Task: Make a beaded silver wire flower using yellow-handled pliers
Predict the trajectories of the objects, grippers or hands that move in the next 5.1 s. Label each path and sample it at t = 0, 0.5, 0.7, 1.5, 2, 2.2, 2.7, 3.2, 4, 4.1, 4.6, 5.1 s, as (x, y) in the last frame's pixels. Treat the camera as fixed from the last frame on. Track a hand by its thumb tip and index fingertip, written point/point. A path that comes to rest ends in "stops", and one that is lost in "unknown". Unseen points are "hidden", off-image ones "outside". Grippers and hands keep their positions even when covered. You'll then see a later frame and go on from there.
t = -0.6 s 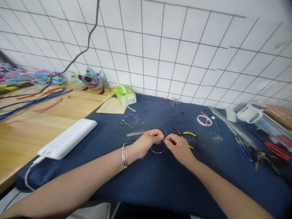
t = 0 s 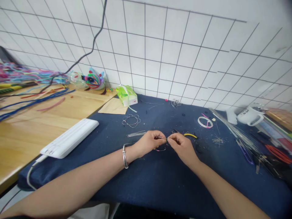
silver wire ring with pink bead: (160, 144) (161, 149) (161, 149) (159, 150) (160, 150) (161, 153) (160, 149) (159, 147) (160, 149) (160, 149) (160, 149) (157, 152)
yellow-handled pliers: (185, 135) (185, 135) (185, 135) (185, 135) (185, 135) (185, 135) (182, 137) (184, 130) (181, 133) (181, 133) (180, 134) (176, 136)
short silver wire piece: hidden hidden hidden (165, 142) (167, 138) (168, 139) (167, 132) (165, 128) (167, 130) (168, 130) (168, 132) (166, 134)
right hand: (171, 140)/(169, 142) (170, 142)/(169, 146) (169, 141)/(169, 145) (168, 142)/(168, 145) (171, 138)/(168, 136) (171, 138)/(168, 137) (181, 142)/(183, 133) (183, 133)/(183, 136) (179, 134)/(181, 140) (179, 134)/(181, 140) (178, 135)/(182, 141) (175, 138)/(178, 140)

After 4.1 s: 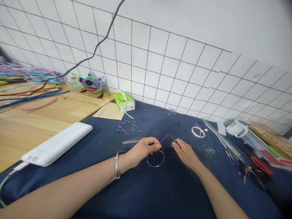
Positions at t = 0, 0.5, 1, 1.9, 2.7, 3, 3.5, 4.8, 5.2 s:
silver wire ring with pink bead: (156, 158) (156, 158) (153, 161) (153, 155) (157, 159) (157, 160) (163, 169) (159, 169) (159, 171)
yellow-handled pliers: (176, 142) (175, 143) (171, 145) (168, 141) (174, 147) (173, 155) (173, 148) (173, 152) (173, 152)
short silver wire piece: (164, 139) (164, 140) (162, 142) (162, 148) (161, 141) (161, 142) (168, 156) (166, 159) (166, 160)
left hand: (161, 146)/(161, 148) (162, 148)/(161, 150) (161, 148)/(161, 150) (160, 147)/(159, 148) (162, 147)/(162, 150) (162, 148)/(162, 152) (168, 155)/(166, 157) (166, 155)/(165, 157) (166, 159)/(164, 159)
right hand: (174, 143)/(176, 149) (173, 144)/(177, 150) (170, 147)/(173, 149) (175, 139)/(172, 137) (173, 144)/(170, 151) (174, 149)/(170, 159) (167, 150)/(167, 151) (170, 162)/(169, 160) (169, 161)/(169, 158)

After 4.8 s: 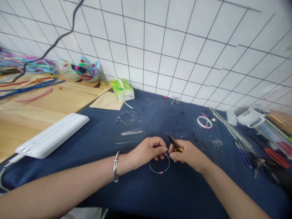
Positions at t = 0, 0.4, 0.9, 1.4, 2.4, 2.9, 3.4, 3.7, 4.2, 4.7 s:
silver wire ring with pink bead: (160, 164) (159, 166) (160, 167) (157, 164) (157, 158) (158, 163) stops
yellow-handled pliers: (176, 145) (176, 146) (175, 146) (176, 145) (181, 140) (178, 141) (178, 142) (178, 143) (178, 140) (177, 143)
short silver wire piece: (168, 153) (168, 153) (168, 155) (168, 154) (169, 144) (173, 145) (173, 145) (173, 145) stops
left hand: (167, 149)/(166, 151) (168, 153)/(166, 152) (168, 153)/(166, 152) (168, 152)/(165, 150) (165, 146)/(161, 144) (166, 149)/(163, 148) (166, 150)/(163, 149) (167, 150)/(164, 149) (166, 150)/(166, 151) (167, 152)/(167, 155)
right hand: (172, 156)/(171, 153) (172, 155)/(171, 151) (172, 157)/(171, 153) (171, 154)/(171, 150) (176, 144)/(173, 139) (172, 145)/(170, 147) (173, 145)/(171, 147) (173, 145)/(171, 147) (174, 144)/(172, 146) (172, 145)/(170, 148)

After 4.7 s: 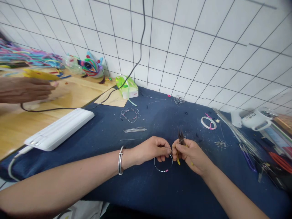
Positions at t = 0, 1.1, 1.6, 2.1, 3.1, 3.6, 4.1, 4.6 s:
silver wire ring with pink bead: (163, 162) (160, 150) (160, 150) (159, 151) (159, 150) (159, 149) (163, 147) (163, 145)
yellow-handled pliers: (182, 143) (174, 144) (175, 145) (174, 145) (175, 145) (175, 147) (178, 150) (180, 154)
short silver wire piece: (179, 143) (166, 130) (166, 130) (166, 131) (167, 130) (169, 130) (174, 132) (177, 135)
left hand: (172, 151)/(172, 155) (165, 137)/(164, 140) (165, 138)/(164, 140) (165, 138)/(164, 141) (165, 138)/(163, 141) (166, 139)/(165, 142) (168, 141)/(167, 144) (167, 144)/(170, 145)
right hand: (177, 145)/(174, 147) (176, 148)/(178, 143) (176, 149)/(178, 143) (176, 148)/(177, 142) (176, 149)/(177, 142) (174, 150)/(177, 150) (174, 153)/(180, 159) (176, 154)/(173, 163)

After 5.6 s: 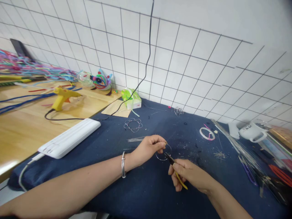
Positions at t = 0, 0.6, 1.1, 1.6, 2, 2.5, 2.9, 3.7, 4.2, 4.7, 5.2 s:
silver wire ring with pink bead: (163, 152) (168, 171) (169, 172) (167, 177) (164, 178) (164, 178) (163, 185) (166, 181) (169, 177) stops
yellow-handled pliers: (176, 168) (186, 157) (187, 155) (184, 155) (184, 154) (184, 156) (184, 158) (185, 152) (186, 151) (190, 154) (187, 155)
short silver wire piece: (164, 153) (175, 162) (180, 159) (174, 164) (174, 165) (174, 163) (173, 167) (176, 167) stops
left hand: (166, 144)/(167, 145) (174, 165)/(174, 167) (173, 164)/(176, 166) (173, 168)/(172, 166) (171, 169)/(171, 168) (171, 168)/(173, 170) (170, 175)/(172, 179) (171, 171)/(174, 172) (174, 172)/(176, 174) (174, 173)/(174, 167) (175, 170)/(175, 172)
right hand: (174, 164)/(172, 173) (178, 162)/(175, 157) (179, 158)/(178, 162) (177, 158)/(176, 161) (177, 157)/(177, 161) (176, 159)/(176, 163) (176, 160)/(176, 164) (178, 154)/(178, 157) (179, 152)/(179, 156) (182, 155)/(180, 157) (178, 156)/(176, 158)

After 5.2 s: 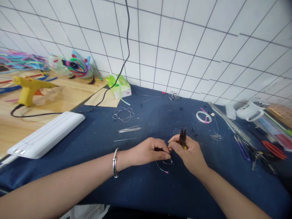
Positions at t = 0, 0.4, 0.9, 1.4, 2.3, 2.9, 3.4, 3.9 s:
silver wire ring with pink bead: (165, 165) (165, 153) (161, 148) (158, 144) stops
yellow-handled pliers: (182, 141) (177, 141) (174, 146) (175, 145) (172, 147) (173, 145) (175, 146) (177, 141)
left hand: (170, 157)/(170, 159) (167, 148)/(166, 150) (164, 140)/(163, 142) (161, 137)/(161, 139) stops
right hand: (172, 143)/(170, 145) (166, 149)/(169, 145) (167, 151)/(168, 152) (173, 146)/(175, 149) (174, 150)/(177, 151) (174, 149)/(177, 150) (173, 148)/(176, 150) (175, 143)/(178, 140)

